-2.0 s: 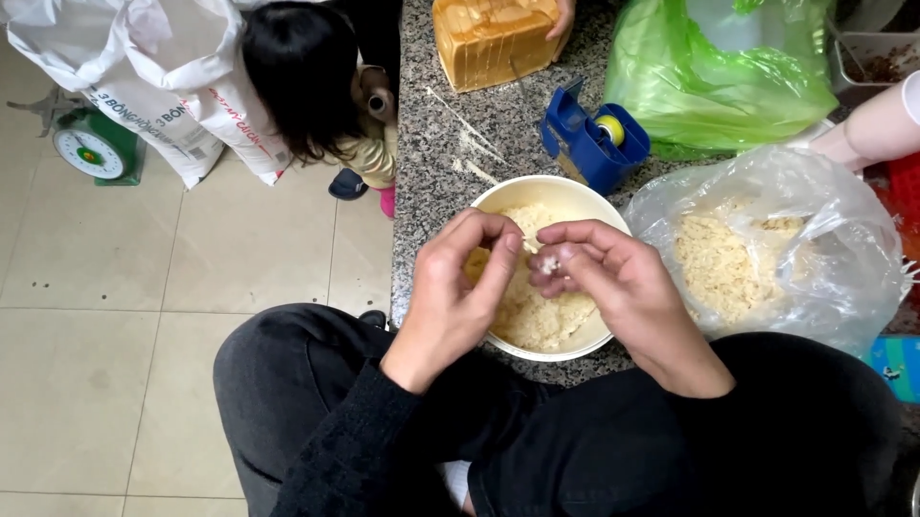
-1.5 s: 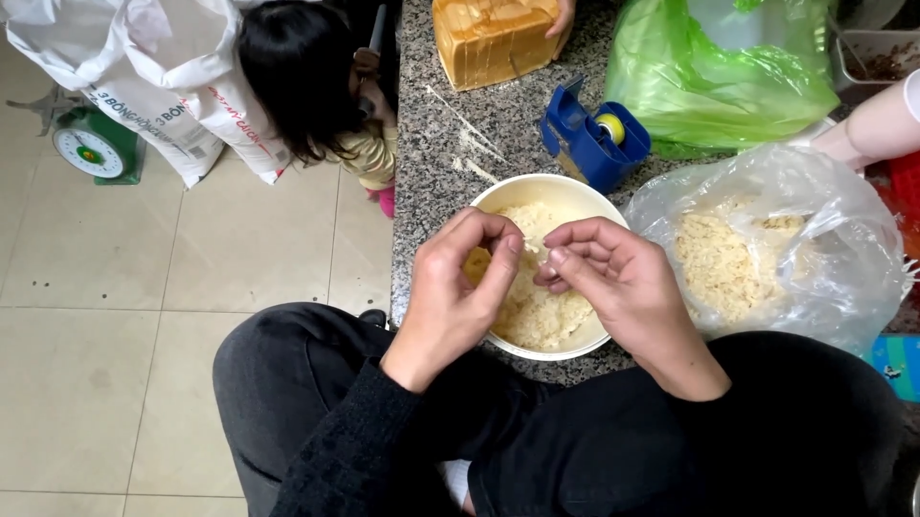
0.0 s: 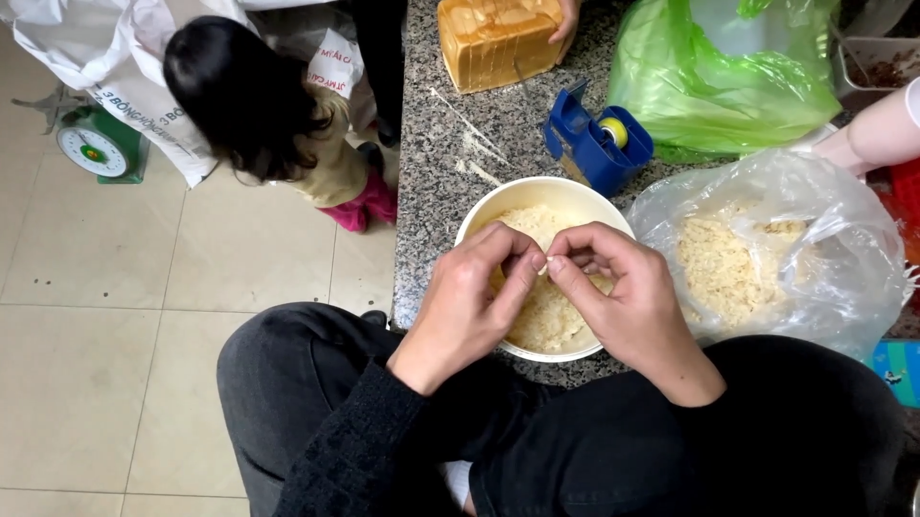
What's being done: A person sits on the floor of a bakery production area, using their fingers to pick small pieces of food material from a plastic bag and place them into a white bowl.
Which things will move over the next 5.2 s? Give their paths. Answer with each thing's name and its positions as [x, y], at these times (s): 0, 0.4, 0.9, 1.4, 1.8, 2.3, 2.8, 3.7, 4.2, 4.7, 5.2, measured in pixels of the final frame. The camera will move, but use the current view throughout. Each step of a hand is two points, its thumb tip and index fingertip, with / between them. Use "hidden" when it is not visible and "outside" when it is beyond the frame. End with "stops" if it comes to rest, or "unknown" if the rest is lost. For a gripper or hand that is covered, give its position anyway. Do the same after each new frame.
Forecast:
small pale shred of food: [545, 267] [550, 266] [547, 268] [545, 265] [543, 260] [540, 260] [543, 257] [556, 247] [541, 273] [552, 265] [554, 261]
left hand: [538, 261]/[533, 267] [543, 263]/[539, 264] [537, 259]/[540, 267] [537, 263]/[536, 269] [536, 263]/[533, 270] [532, 259]/[530, 264] [533, 258]/[533, 260] [505, 230]/[519, 239] [520, 242]/[525, 249] [537, 262]/[535, 265] [537, 263]/[538, 265]
right hand: [553, 263]/[550, 260] [556, 262]/[549, 270] [556, 265]/[552, 276] [554, 262]/[549, 270] [551, 257]/[548, 260] [547, 263]/[543, 261] [548, 263]/[544, 260] [566, 245]/[563, 241] [548, 266]/[537, 263] [559, 250]/[547, 252] [560, 246]/[549, 249]

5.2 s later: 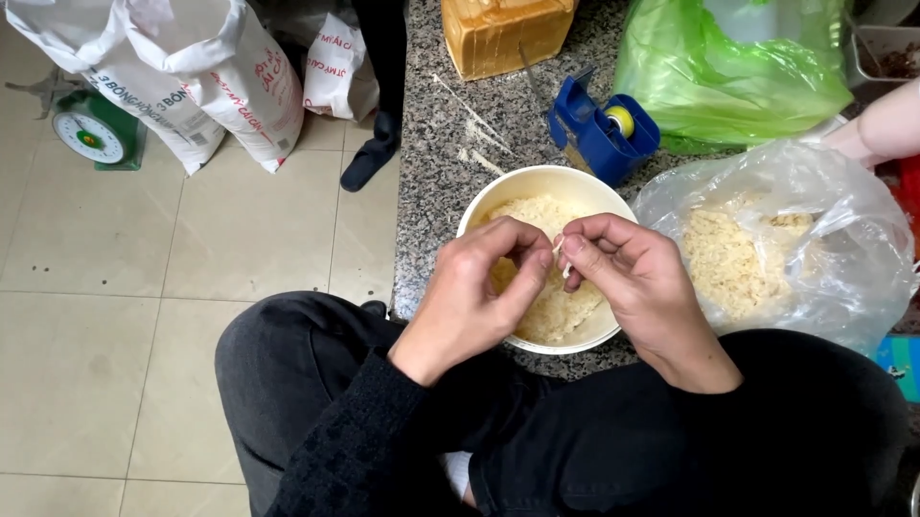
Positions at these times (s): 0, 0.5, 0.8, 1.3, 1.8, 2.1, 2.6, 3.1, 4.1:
left hand: [544, 257]/[544, 259] [536, 250]/[536, 256] [504, 228]/[509, 236] [541, 255]/[539, 254] [521, 235]/[524, 242] [541, 253]/[543, 225] [546, 263]/[543, 255] [561, 265]/[557, 267] [546, 263]/[548, 256]
right hand: [567, 240]/[556, 244] [559, 252]/[552, 249] [575, 240]/[564, 244] [557, 256]/[548, 252] [571, 247]/[555, 243] [562, 252]/[551, 242] [573, 242]/[566, 225] [571, 240]/[574, 222] [573, 248]/[567, 218]

